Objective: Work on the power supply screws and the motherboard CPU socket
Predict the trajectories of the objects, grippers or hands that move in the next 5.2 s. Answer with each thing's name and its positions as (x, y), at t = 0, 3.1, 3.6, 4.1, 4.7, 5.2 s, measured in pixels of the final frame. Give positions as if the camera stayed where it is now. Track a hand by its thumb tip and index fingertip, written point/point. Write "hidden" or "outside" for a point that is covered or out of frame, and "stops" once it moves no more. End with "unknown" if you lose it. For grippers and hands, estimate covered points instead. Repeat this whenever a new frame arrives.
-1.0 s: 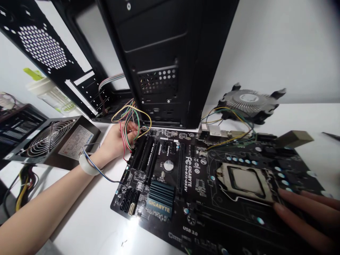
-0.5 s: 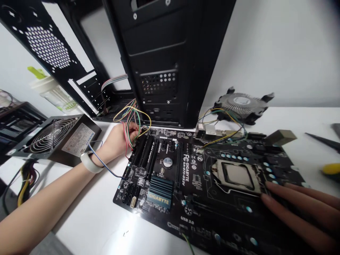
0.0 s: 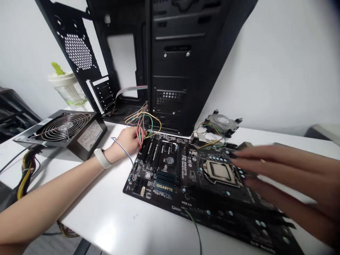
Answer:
right hand: (234, 166)/(210, 160) (153, 129)/(149, 129) (149, 130)/(150, 130) (150, 131)/(151, 133) (167, 131)/(155, 129) (260, 169)/(247, 158)

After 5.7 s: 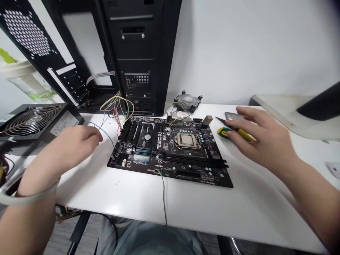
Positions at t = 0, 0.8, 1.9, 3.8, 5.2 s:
green and yellow screwdriver: (225, 132) (225, 132) (225, 132) (235, 132) (231, 138)
left hand: (98, 137)/(101, 142) (103, 141)/(104, 143) (103, 131)/(110, 131) (182, 186)/(181, 179) (188, 230)/(195, 221)
right hand: (229, 130)/(227, 125) (260, 132)/(276, 137) (233, 121)/(220, 121) (230, 134)/(223, 128) (221, 140)/(217, 135)

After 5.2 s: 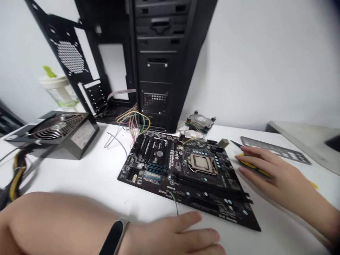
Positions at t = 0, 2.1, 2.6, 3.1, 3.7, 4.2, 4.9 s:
green and yellow screwdriver: (252, 166) (249, 103) hidden (53, 76) (67, 88) (64, 88) (55, 84)
power supply unit with fan grille: (59, 134) hidden (84, 168) stops
right hand: (240, 166)/(235, 160) (235, 114)/(229, 93) unknown

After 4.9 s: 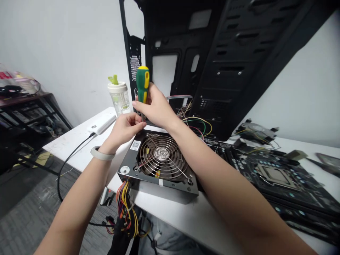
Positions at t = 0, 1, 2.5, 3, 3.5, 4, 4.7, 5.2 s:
right hand: (134, 105)/(138, 94) (137, 107)/(137, 98) (136, 107)/(139, 99) (135, 106)/(139, 96) (141, 106)/(135, 97) (135, 106)/(140, 99) (133, 111)/(138, 103) (135, 110)/(139, 103)

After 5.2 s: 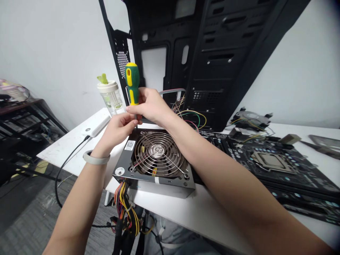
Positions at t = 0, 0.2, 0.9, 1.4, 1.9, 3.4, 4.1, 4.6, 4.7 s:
left hand: (140, 123)/(138, 125) (141, 123)/(131, 126) (143, 121)/(140, 126) (140, 123)/(135, 128) (141, 123)/(139, 127) (141, 122)/(135, 125) (138, 122)/(130, 127) stops
right hand: (126, 109)/(128, 101) (124, 112)/(130, 102) (128, 105)/(128, 97) (125, 105)/(128, 99) (130, 107)/(127, 100) (131, 105)/(128, 92) (128, 110)/(123, 98) stops

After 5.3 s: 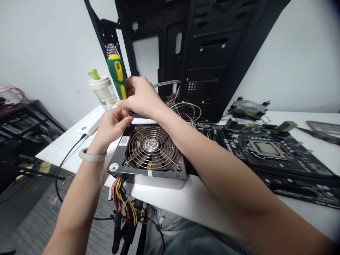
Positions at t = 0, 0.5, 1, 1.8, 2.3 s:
green and yellow screwdriver: (118, 80) (118, 61) (79, 103) (79, 106) (83, 108)
left hand: (132, 118)/(126, 123) (129, 113)/(121, 118) (112, 157)/(110, 162) (109, 161)/(111, 163) (115, 161)/(110, 164)
right hand: (117, 104)/(121, 95) (109, 95)/(113, 81) (75, 144)/(81, 124) (79, 149)/(85, 129) (87, 149)/(79, 132)

